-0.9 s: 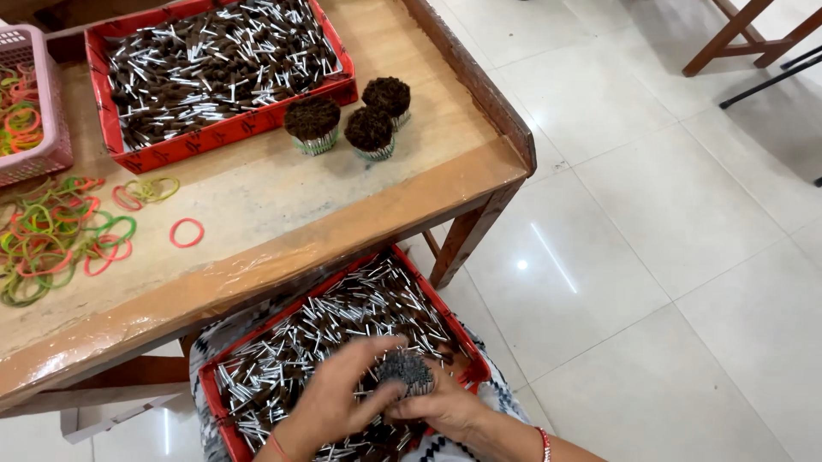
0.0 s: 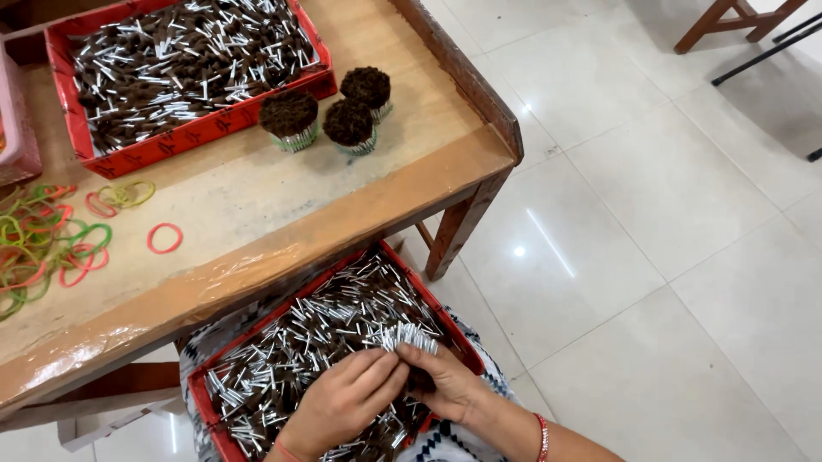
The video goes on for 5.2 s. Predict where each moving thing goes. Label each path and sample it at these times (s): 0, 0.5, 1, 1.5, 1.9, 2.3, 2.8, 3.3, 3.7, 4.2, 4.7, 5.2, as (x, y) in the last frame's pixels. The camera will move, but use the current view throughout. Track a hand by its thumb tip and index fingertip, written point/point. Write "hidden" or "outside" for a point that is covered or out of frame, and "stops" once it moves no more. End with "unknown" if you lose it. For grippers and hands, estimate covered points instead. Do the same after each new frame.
bundle of silver sticks with brown tips: (412, 355) (401, 354) (404, 352) (401, 366) (395, 372) (405, 392) (435, 368) (426, 358) (410, 351) (407, 346) (408, 337) (398, 344)
left hand: (383, 389)/(400, 360) (394, 384)/(383, 333) (382, 377)/(378, 354) (398, 409)/(399, 333) (402, 425)/(384, 337) (395, 445)/(413, 376) (386, 334)/(401, 314) (385, 381)/(397, 353) (361, 402)/(373, 369) (365, 377)/(358, 365) (384, 394)/(388, 364) (377, 375)/(359, 331)
right hand: (406, 348)/(399, 341) (388, 375)/(386, 343) (397, 365)/(389, 347) (386, 385)/(379, 357) (384, 398)/(377, 355) (379, 426)/(371, 387) (420, 394)/(418, 362) (421, 352)/(414, 351) (398, 357)/(394, 348) (391, 363)/(392, 335) (395, 342)/(390, 338) (389, 368)/(386, 341)

